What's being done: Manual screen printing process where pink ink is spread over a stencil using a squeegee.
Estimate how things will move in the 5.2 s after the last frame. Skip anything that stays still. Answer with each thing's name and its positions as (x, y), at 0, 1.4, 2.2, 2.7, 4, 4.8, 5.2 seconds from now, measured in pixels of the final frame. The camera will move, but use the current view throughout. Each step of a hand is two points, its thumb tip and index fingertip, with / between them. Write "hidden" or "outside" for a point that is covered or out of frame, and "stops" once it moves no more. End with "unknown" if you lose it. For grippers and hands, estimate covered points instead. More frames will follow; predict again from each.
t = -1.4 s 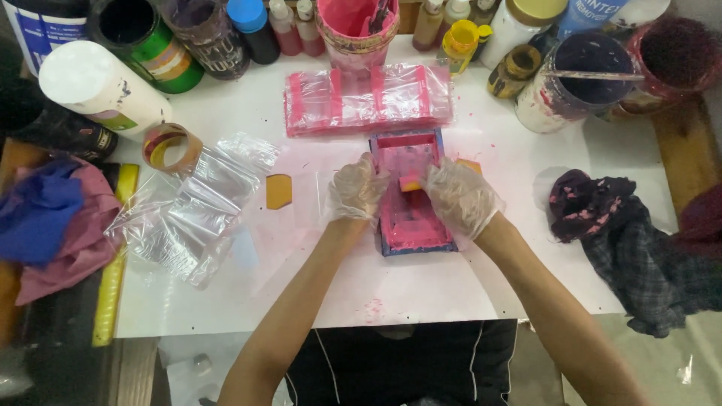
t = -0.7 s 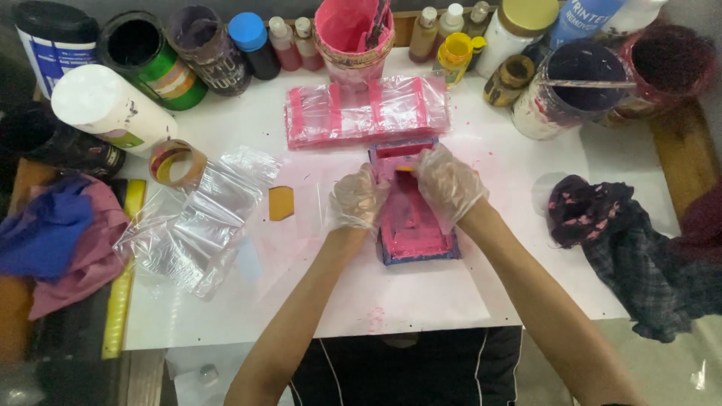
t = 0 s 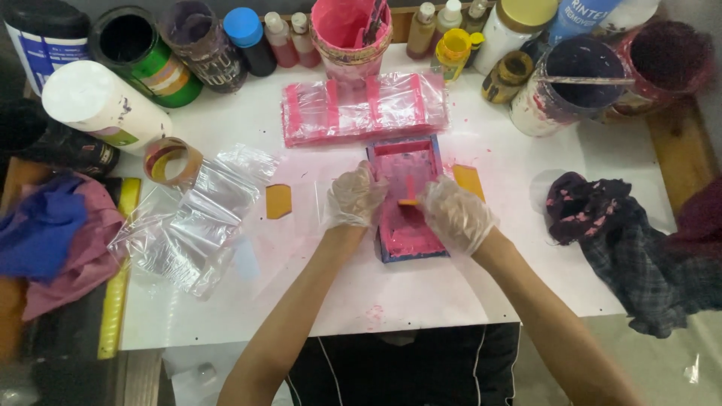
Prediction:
blue screen printing frame with pink ink: (408, 200) (409, 198) (410, 201) (408, 199) (412, 199) (408, 197) (371, 184)
small yellow squeegee: (407, 203) (398, 168) (399, 166) (406, 217) (399, 142) (399, 142) (352, 125)
left hand: (385, 177)/(372, 183) (384, 177)/(369, 179) (383, 178)/(371, 181) (383, 177)/(372, 184) (387, 173)/(375, 182) (386, 174)/(376, 163) (335, 163)/(334, 158)
right hand: (421, 187)/(418, 174) (411, 150)/(407, 135) (412, 144)/(407, 129) (428, 189)/(424, 173) (517, 145)/(484, 108) (475, 138)/(463, 104) (509, 149)/(475, 103)

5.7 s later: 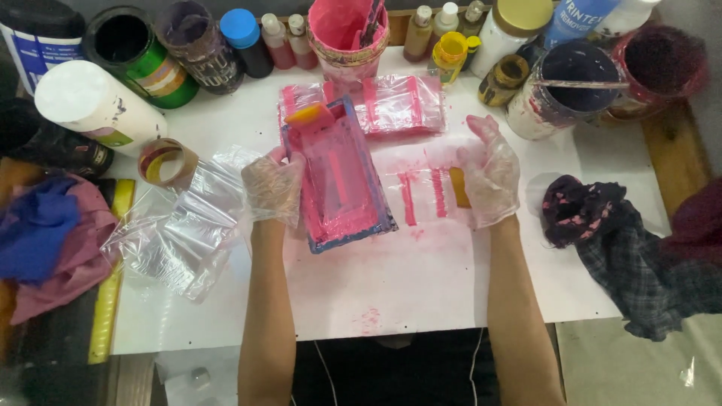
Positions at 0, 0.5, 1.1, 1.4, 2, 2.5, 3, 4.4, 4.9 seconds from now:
blue screen printing frame with pink ink: (337, 176) (330, 174) (335, 177) (337, 177) (312, 167) (309, 167) (364, 193) (397, 147) (370, 198)
small yellow squeegee: (309, 120) (299, 119) (306, 120) (309, 121) (277, 115) (271, 114) (340, 133) (417, 106) (367, 162)
left hand: (296, 158)/(297, 156) (293, 156)/(293, 153) (295, 158)/(297, 157) (300, 158)/(301, 157) (276, 154)/(274, 152) (274, 154)/(273, 151) (336, 160)/(329, 155) (349, 109)/(344, 131) (340, 172)/(330, 182)
right hand: (460, 152)/(471, 119) (449, 179)/(462, 129) (446, 181)/(445, 172) (446, 177)/(448, 171) (368, 168)/(365, 160) (359, 186)/(347, 174) (354, 137)/(352, 121) (427, 113)/(426, 99) (368, 163)/(376, 154)

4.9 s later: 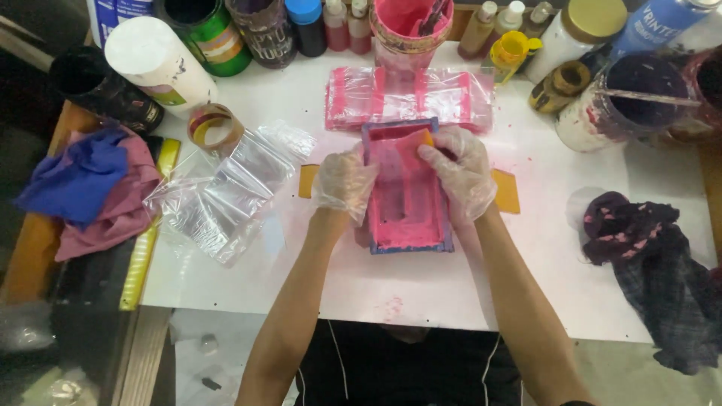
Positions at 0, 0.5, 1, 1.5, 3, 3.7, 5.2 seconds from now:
small yellow squeegee: (416, 148) (410, 155) (426, 143) (442, 138) (442, 139) (390, 142) (396, 211)
left hand: (382, 156)/(369, 166) (371, 157)/(360, 160) (375, 160)/(362, 160) (376, 156)/(362, 156) (375, 162)/(361, 152) (377, 163)/(360, 154) (369, 162)/(359, 175)
right hand: (416, 149)/(425, 142) (408, 159)/(412, 154) (428, 143)/(428, 139) (450, 136)/(457, 134) (446, 134)/(448, 132) (403, 156)/(407, 148) (407, 211)/(408, 207)

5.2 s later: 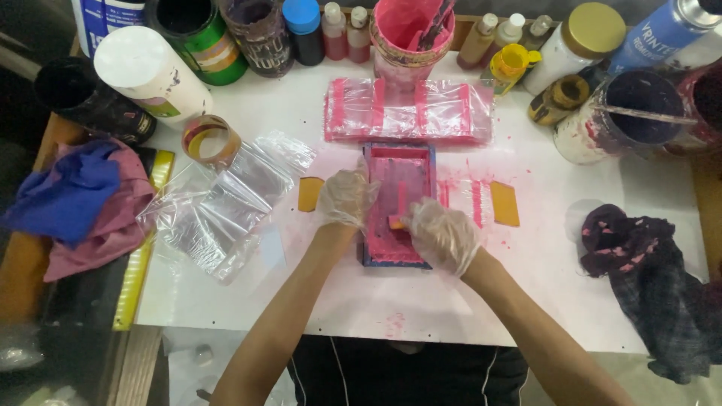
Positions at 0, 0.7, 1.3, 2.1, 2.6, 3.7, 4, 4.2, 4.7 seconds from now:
small yellow squeegee: (397, 223) (393, 222) (406, 188) (396, 239) (396, 165) (405, 162) (406, 154) stops
left hand: (372, 177)/(361, 189) (383, 183)/(363, 165) (375, 160)/(364, 178) (384, 183)/(368, 167) (373, 175)/(364, 186) (382, 180)/(367, 183) (378, 178)/(361, 183) (382, 176)/(363, 163) (387, 171)/(367, 163)
right hand: (409, 223)/(409, 219) (383, 227)/(393, 229) (403, 195)/(412, 189) (414, 249)/(411, 233) (408, 186)/(407, 177) (414, 171)/(409, 163) (436, 145)/(433, 131) (545, 151)/(502, 121) (525, 175)/(491, 123)

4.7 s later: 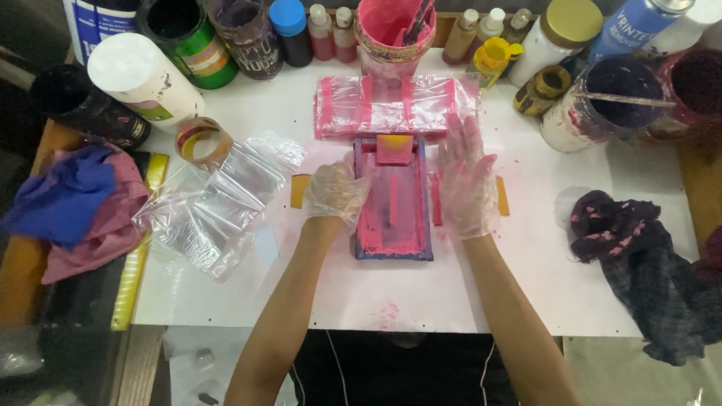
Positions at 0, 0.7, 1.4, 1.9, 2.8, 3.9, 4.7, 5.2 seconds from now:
blue screen printing frame with pink ink: (393, 198) (393, 199) (355, 184) (332, 176) (338, 178) (337, 179) (352, 182) (395, 172)
small yellow squeegee: (394, 149) (394, 149) (353, 127) (320, 120) (328, 123) (326, 124) (344, 127) (400, 109)
left hand: (375, 164)/(356, 159) (365, 168)/(354, 165) (329, 156)/(323, 146) (301, 152)/(296, 144) (306, 156)/(299, 149) (305, 156)/(299, 149) (320, 155)/(312, 145) (363, 137)/(353, 121)
right hand: (504, 160)/(472, 112) (492, 161)/(465, 112) (496, 162)/(468, 111) (510, 139)/(510, 125) (474, 174)/(476, 170) (482, 171)/(483, 167) (511, 153)/(499, 161) (411, 112)/(416, 88)

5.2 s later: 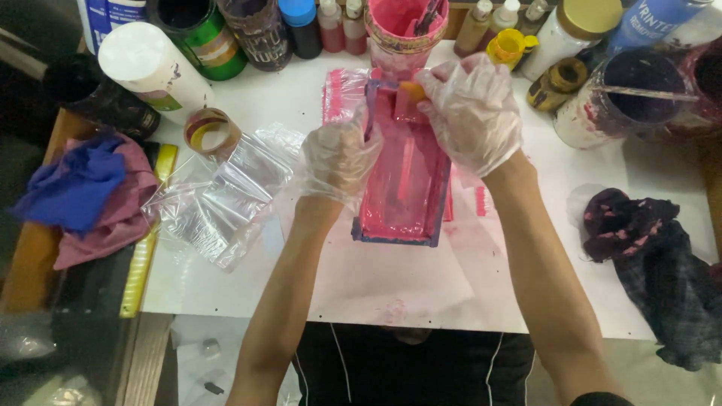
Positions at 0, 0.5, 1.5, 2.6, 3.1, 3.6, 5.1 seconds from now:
blue screen printing frame with pink ink: (404, 165) (426, 119) (451, 124) (354, 194) stops
small yellow squeegee: (411, 99) (426, 122) (493, 86) (358, 157) (361, 158) (381, 147) (370, 151)
left hand: (373, 128)/(363, 112) (386, 69)/(383, 62) (418, 87)/(402, 92) (324, 168)/(315, 166) (324, 163)/(317, 161) (322, 162)/(317, 154) (324, 155)/(318, 159)
right hand: (423, 103)/(428, 78) (442, 133)/(442, 116) (482, 87)/(507, 84) (352, 156)/(362, 146) (359, 158)/(368, 146) (385, 145)/(389, 142) (370, 150)/(373, 142)

